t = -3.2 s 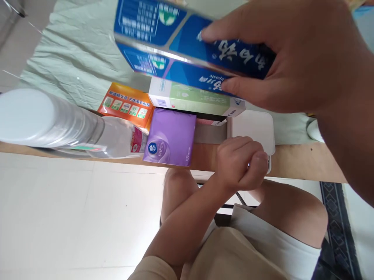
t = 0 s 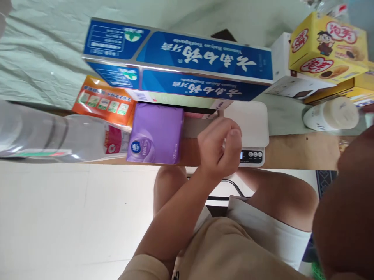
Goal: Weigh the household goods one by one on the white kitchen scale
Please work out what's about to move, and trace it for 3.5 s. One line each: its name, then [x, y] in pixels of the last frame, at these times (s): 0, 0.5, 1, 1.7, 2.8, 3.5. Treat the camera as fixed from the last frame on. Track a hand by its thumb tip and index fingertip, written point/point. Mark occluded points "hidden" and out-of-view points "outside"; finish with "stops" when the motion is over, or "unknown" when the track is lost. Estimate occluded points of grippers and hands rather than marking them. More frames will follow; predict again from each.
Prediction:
cream Dove jar: [331, 115] [331, 115] [345, 111] [281, 115] [287, 120] [287, 120]
left hand: [240, 128]/[239, 146] [319, 167]/[296, 174] [341, 146]/[326, 147] [272, 135]/[270, 104] [262, 163]/[254, 137] [313, 213]/[280, 140]

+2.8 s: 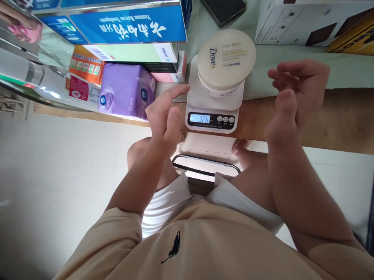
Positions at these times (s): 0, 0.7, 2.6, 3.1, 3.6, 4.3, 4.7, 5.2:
cream Dove jar: [226, 62] [226, 62] [157, 88] stops
left hand: [177, 111]/[191, 90] [162, 138]/[186, 80] unknown
right hand: [279, 100]/[283, 68] [288, 92]/[308, 70] [150, 112]/[153, 75] [150, 111]/[155, 83] [157, 107]/[171, 86] outside unknown

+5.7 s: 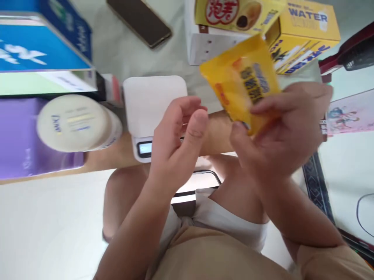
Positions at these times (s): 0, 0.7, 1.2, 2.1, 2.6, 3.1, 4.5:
yellow soap packet: [243, 82] [160, 111] [160, 111] [160, 111] [162, 111] [168, 103] [137, 70]
left hand: [207, 112]/[208, 105] [112, 150]/[133, 164] [98, 161]/[118, 178] [106, 160]/[126, 179] [106, 159]/[125, 177] [93, 162]/[117, 180] [142, 156]/[143, 178]
right hand: [235, 126]/[244, 114] [180, 112]/[179, 104] [194, 109]/[190, 108] [174, 117]/[176, 109] [172, 116]/[175, 106] [182, 100]/[179, 93] [247, 109]/[253, 97]

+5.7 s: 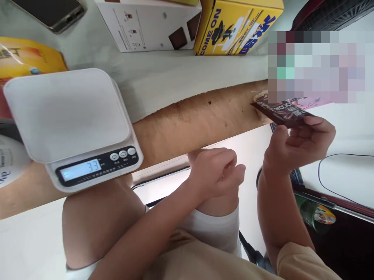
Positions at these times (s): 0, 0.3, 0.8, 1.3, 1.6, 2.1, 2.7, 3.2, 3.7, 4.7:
brown cocoa biscuit packet: [283, 111] [177, 102] [50, 118] [50, 136] [50, 136] [52, 133] [44, 64] [36, 60] stops
left hand: [240, 165]/[227, 174] [164, 140]/[174, 125] [12, 149]/[45, 166] unknown
right hand: [273, 129]/[297, 124] [175, 175]/[198, 161] [86, 146]/[75, 150] [87, 144]/[81, 140] [84, 147]/[83, 142] [67, 157]/[55, 126] [56, 86]/[42, 53] [23, 66]/[22, 72] [95, 73]/[87, 63] [249, 123]/[262, 116]

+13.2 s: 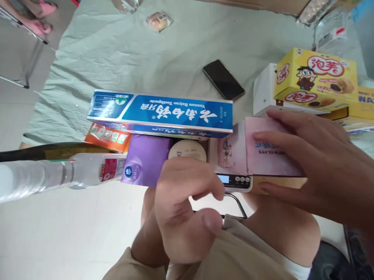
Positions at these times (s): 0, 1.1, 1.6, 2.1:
pink cardboard box: [260, 146] [138, 70] stops
yellow cream puff box: [316, 80] [316, 80] [316, 80] [305, 80]
right hand: [256, 190]/[251, 140] [133, 86]/[138, 62] [300, 67]/[316, 26] [304, 93]/[322, 56]

